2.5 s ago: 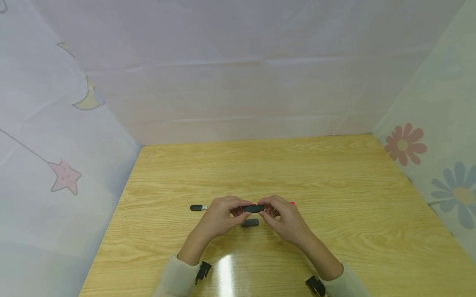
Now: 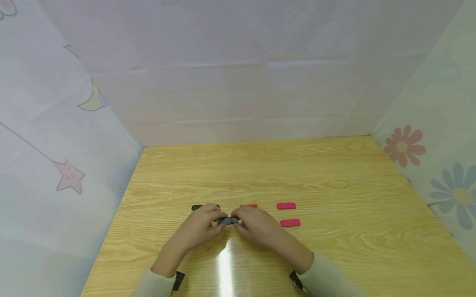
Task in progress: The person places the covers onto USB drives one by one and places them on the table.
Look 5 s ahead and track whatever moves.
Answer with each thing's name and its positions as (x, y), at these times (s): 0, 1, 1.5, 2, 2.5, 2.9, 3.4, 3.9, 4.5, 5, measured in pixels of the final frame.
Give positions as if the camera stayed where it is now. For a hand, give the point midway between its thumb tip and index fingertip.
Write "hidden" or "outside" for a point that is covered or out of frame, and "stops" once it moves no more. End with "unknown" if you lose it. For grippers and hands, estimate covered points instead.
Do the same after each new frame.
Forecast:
black rectangular capped USB drive: (228, 220) (205, 226) stops
black rounded USB drive: (199, 207) (199, 207) (199, 207) (199, 207) (199, 207) (199, 207) (199, 207) (199, 209) (205, 207) (216, 208)
small black USB cap: (217, 206) (217, 206) (217, 206) (217, 206) (217, 206) (217, 206) hidden hidden (222, 201) (243, 196)
left hand: (230, 225) (206, 229) (207, 228) (206, 229) (206, 225) (202, 209) (203, 210) (202, 212) (209, 211) (220, 212)
right hand: (237, 224) (215, 230) (215, 229) (214, 228) (217, 226) (218, 210) (219, 211) (220, 210) (228, 206) (245, 201)

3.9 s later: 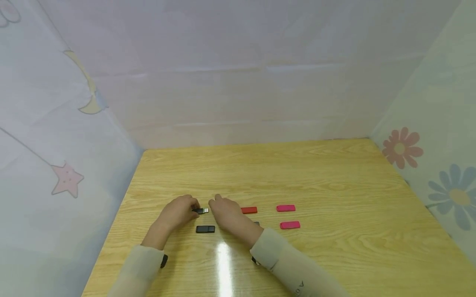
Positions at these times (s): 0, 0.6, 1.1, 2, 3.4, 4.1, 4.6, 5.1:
black rounded USB drive: (199, 211) (205, 209) (216, 210) (239, 209) (251, 212) stops
small black USB cap: hidden (223, 203) (243, 198) (268, 203) (265, 210) stops
left hand: (203, 215) (209, 213) (220, 214) (243, 213) (255, 216) (257, 217) stops
right hand: (220, 212) (228, 208) (245, 203) (270, 207) (266, 214) stops

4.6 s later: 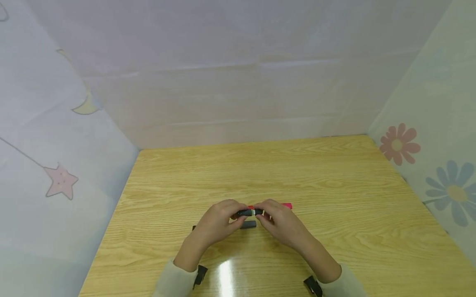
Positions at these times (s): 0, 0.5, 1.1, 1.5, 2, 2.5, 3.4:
black rounded USB drive: (246, 213) (247, 213) (248, 213) (249, 213) (249, 212) (242, 211) (222, 206)
small black USB cap: (259, 212) (258, 212) (259, 213) (258, 213) (258, 212) (252, 211) (230, 206)
left hand: (253, 216) (255, 216) (255, 216) (256, 216) (255, 215) (249, 213) (226, 209)
right hand: (259, 215) (259, 215) (259, 215) (259, 215) (258, 215) (252, 213) (230, 208)

